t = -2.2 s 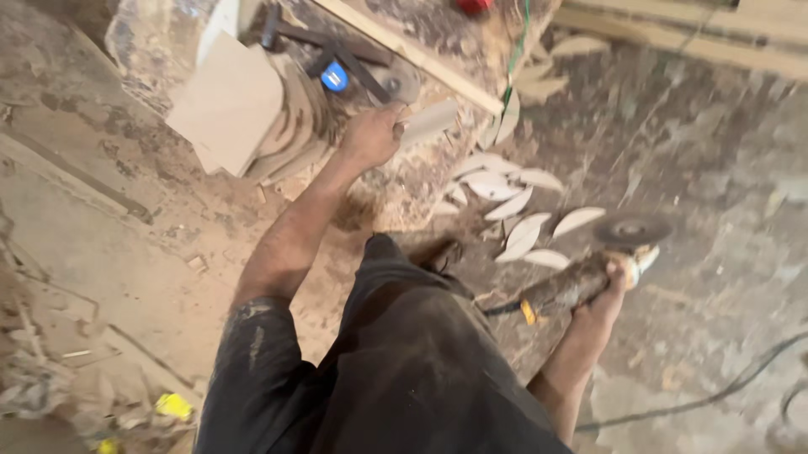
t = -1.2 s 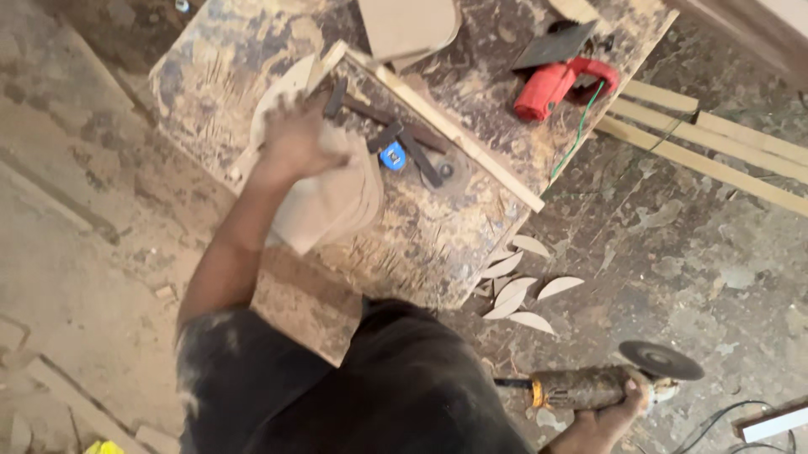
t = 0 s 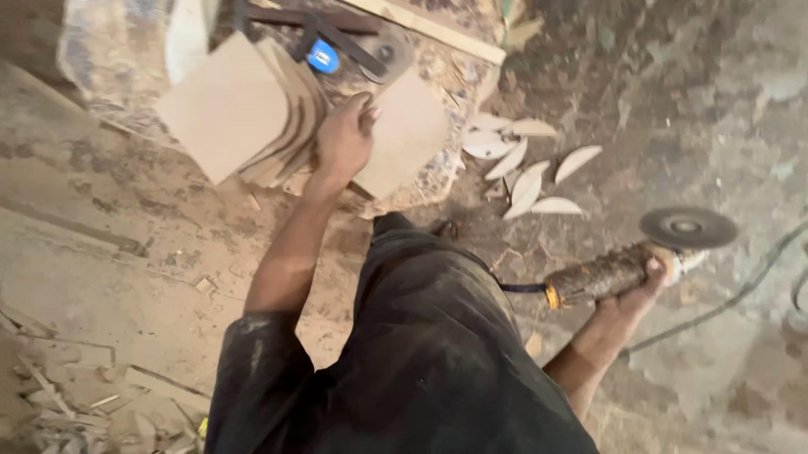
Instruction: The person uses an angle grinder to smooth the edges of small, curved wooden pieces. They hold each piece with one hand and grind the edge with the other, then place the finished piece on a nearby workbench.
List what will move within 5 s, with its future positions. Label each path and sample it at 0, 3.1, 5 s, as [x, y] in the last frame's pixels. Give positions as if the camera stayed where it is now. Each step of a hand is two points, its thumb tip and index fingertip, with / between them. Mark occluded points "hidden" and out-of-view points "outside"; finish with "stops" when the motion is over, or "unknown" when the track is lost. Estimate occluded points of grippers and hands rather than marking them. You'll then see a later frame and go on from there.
angle grinder: [621, 269] [518, 234] [488, 253]
flat wooden piece with a rounded corner: [400, 132] [475, 136] hidden
left hand: [372, 112]/[370, 98] [462, 126]/[444, 143] unknown
right hand: [657, 263]/[645, 245] [512, 237]/[516, 225] [486, 249]/[487, 236]

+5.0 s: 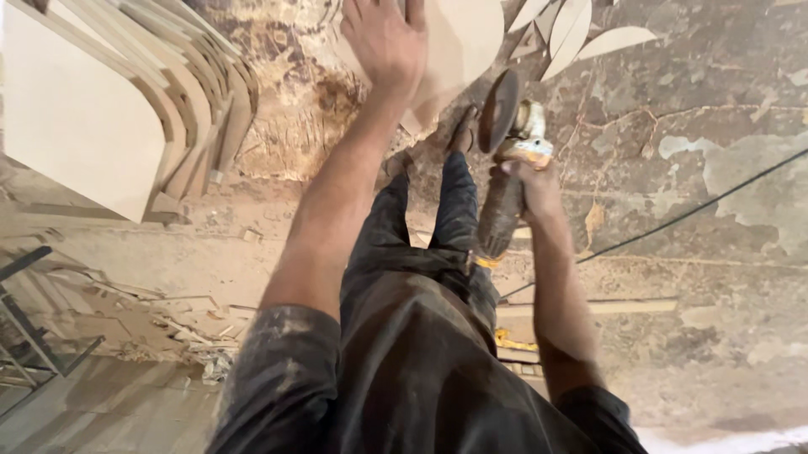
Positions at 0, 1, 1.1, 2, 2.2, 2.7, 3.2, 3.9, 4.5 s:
angle grinder: [514, 170] [573, 86] [571, 94] [556, 86] [555, 93] [500, 160] [535, 119] [527, 132] [541, 113]
flat wooden piece with a rounded corner: hidden [447, 48] [447, 47] [434, 55] [432, 54] [435, 48] [436, 62] stops
right hand: [509, 167]/[510, 146] [554, 82]/[560, 42] [551, 90]/[558, 56] [533, 80]/[549, 41] [534, 91]/[547, 56] [492, 153]/[497, 133] [526, 111]/[530, 90] [521, 127]/[524, 105] [532, 105]/[541, 78]

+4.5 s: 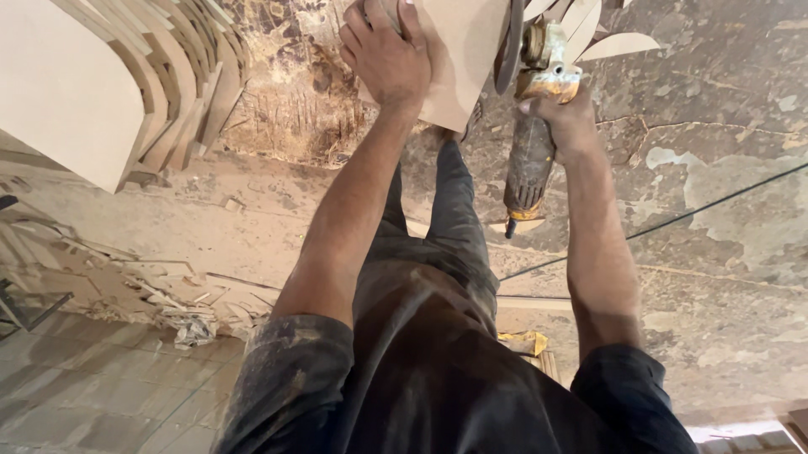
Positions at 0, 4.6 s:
angle grinder: [539, 116] [544, 186]
flat wooden piece with a rounded corner: [443, 55] [439, 34]
left hand: [407, 6]/outside outside
right hand: [532, 107]/[543, 80] [538, 172]/[541, 152]

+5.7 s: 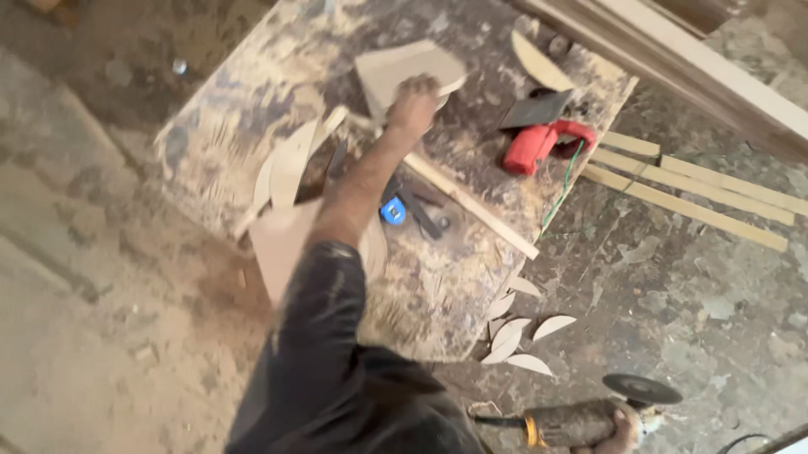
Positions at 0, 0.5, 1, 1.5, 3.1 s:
angle grinder: [597, 420] [597, 443] [591, 428] outside [544, 375]
flat wooden piece with a rounded corner: [288, 246] [288, 246] [368, 271] [411, 290] hidden
left hand: [433, 98]/[437, 70] [368, 208]/[342, 150] [395, 265]/[355, 223] [449, 285]/[435, 251] unknown
right hand: [623, 408]/[612, 397] [626, 436]/[619, 423] [621, 423]/[619, 404] outside [532, 370]/[536, 351]

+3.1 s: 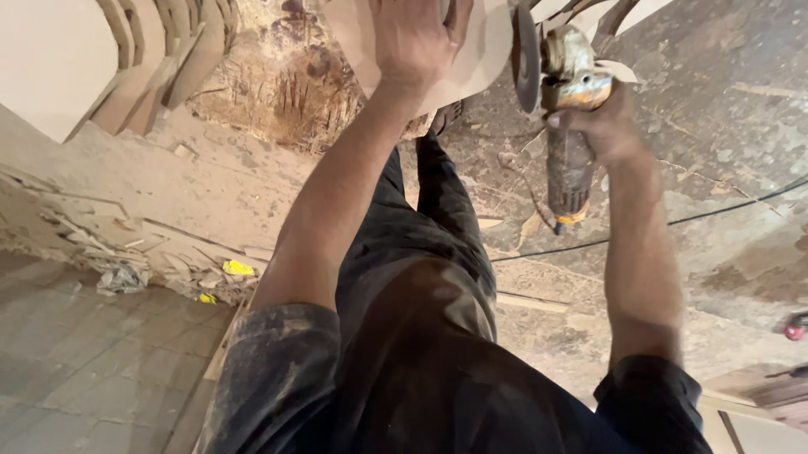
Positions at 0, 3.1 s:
angle grinder: [572, 122] [532, 159]
right hand: [549, 120]/[567, 80] [515, 152]/[530, 120]

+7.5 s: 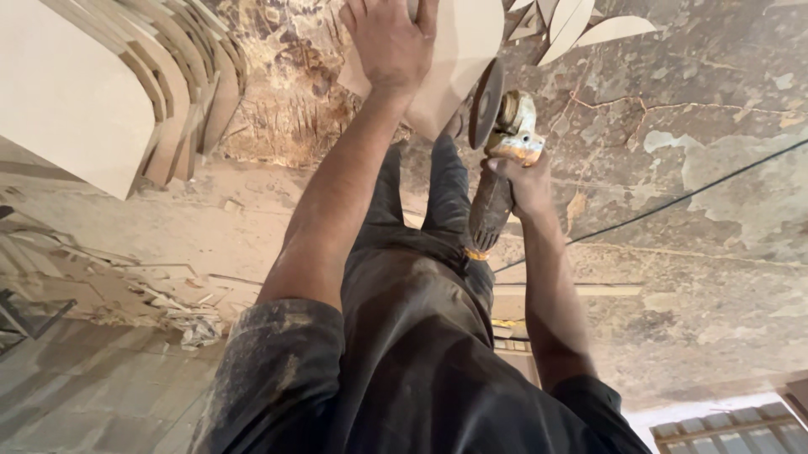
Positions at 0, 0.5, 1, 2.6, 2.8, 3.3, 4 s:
angle grinder: [504, 170] [505, 146] [492, 181] [557, 110] [576, 85] [554, 110] [500, 161]
right hand: [495, 162]/[501, 141] [497, 141]/[500, 122] [488, 170]/[493, 152] [542, 107]/[566, 74] [552, 81]/[560, 37] [531, 112]/[547, 71] [492, 153]/[496, 135]

